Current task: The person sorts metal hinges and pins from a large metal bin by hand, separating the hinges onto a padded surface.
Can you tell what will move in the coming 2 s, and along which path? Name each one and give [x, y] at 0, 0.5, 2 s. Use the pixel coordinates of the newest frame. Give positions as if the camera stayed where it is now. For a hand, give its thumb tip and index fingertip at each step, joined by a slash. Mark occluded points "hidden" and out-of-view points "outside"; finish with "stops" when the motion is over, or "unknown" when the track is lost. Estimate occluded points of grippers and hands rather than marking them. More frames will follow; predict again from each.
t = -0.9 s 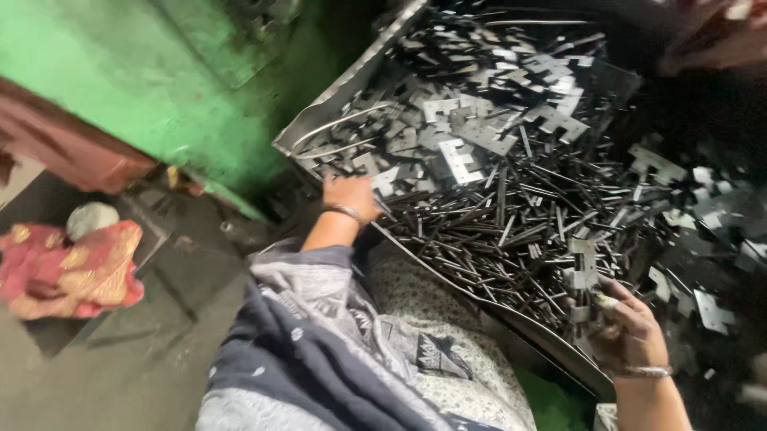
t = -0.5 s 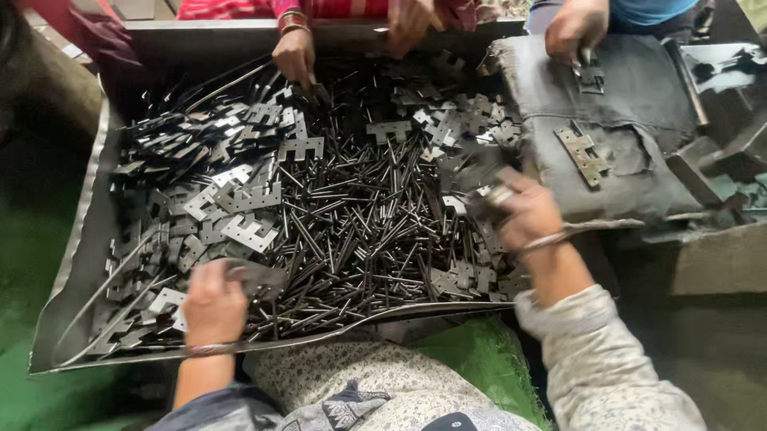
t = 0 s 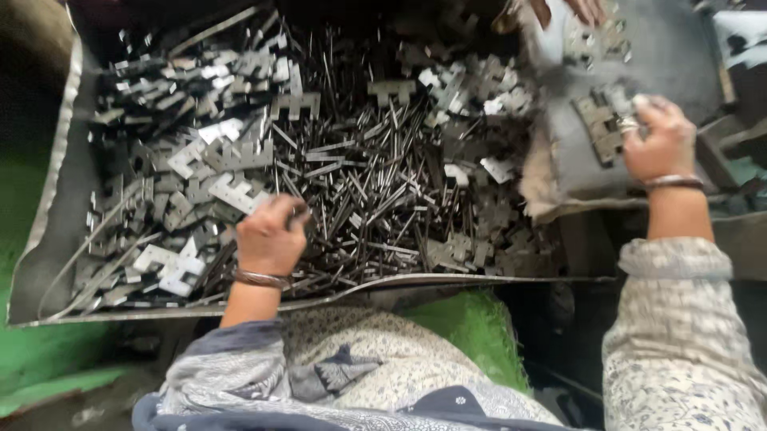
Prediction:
notched steel hinge leaf: [291, 217] [196, 213] [400, 214]
dull steel hinge leaf: [451, 251] [451, 251] [417, 216]
left hand: [306, 212]/[304, 204] [202, 242]/[199, 231] [405, 249]/[391, 219]
right hand: [629, 127]/[634, 107] [470, 253]/[462, 225] [438, 237]/[433, 198]

